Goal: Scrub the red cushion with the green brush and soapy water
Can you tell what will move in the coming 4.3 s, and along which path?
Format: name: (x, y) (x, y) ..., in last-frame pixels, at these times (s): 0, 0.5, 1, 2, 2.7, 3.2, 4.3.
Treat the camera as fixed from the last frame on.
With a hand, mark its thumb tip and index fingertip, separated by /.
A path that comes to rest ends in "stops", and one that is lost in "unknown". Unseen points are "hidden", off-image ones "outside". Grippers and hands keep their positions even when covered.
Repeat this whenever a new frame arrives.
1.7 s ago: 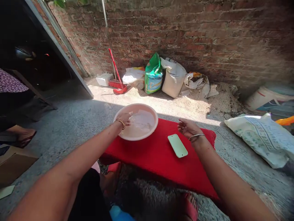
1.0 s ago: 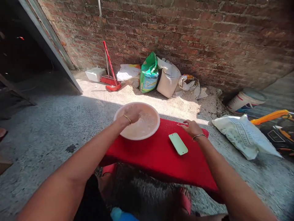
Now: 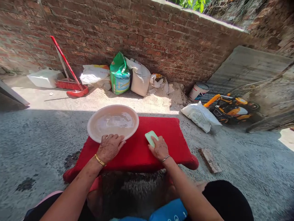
green scrub brush: (152, 139) (170, 133) (176, 131) (157, 120) (180, 143) (160, 153) (140, 151)
left hand: (124, 142)/(123, 140) (123, 143)/(122, 139) (123, 142)/(122, 139) (121, 142)/(123, 139) (119, 143)/(119, 142) (119, 142)/(119, 141) (116, 145)/(116, 143)
right hand: (151, 145)/(152, 136) (166, 137)/(170, 132) (172, 132)/(177, 129) (154, 122)/(157, 118) (176, 147)/(180, 143) (157, 161)/(159, 152) (139, 158)/(141, 149)

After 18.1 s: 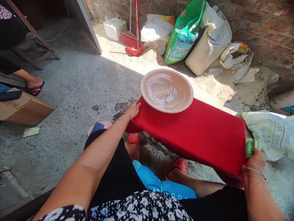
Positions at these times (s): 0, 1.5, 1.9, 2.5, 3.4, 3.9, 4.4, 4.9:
green scrub brush: hidden (255, 132) (193, 117) (220, 137) (207, 146) (175, 134) (258, 182) (234, 171)
pink plastic basin: (167, 90) hidden hidden (156, 87) (159, 87) stops

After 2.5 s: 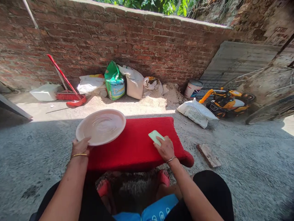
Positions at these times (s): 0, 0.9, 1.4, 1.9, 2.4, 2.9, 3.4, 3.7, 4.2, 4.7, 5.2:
green scrub brush: (157, 138) (154, 149) (125, 157) (190, 151) (178, 155) (158, 152) (137, 149) (125, 146) (139, 140) (175, 131) (135, 121)
pink plastic basin: (101, 127) (103, 126) (104, 127) (105, 127) (104, 126) (107, 126) (110, 125) (108, 127) (107, 127) (106, 128) (103, 130)
right hand: (155, 144)/(156, 137) (153, 156)/(154, 148) (122, 166)/(125, 155) (185, 153)/(190, 149) (176, 162)/(177, 155) unknown

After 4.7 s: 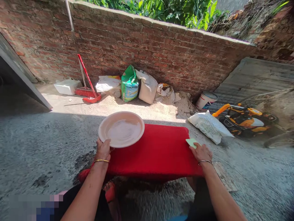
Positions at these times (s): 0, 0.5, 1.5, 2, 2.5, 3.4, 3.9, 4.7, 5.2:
green scrub brush: (192, 144) (151, 126) (188, 138) (153, 142) (185, 145) (183, 153) (168, 161) (176, 170) (200, 180)
right hand: (190, 145)/(194, 143) (150, 129)/(152, 126) (187, 141)/(189, 139) (153, 149)/(154, 143) (183, 150)/(185, 146) (184, 158)/(185, 152) (167, 169)/(167, 160) (175, 179)/(176, 169) (201, 189)/(199, 178)

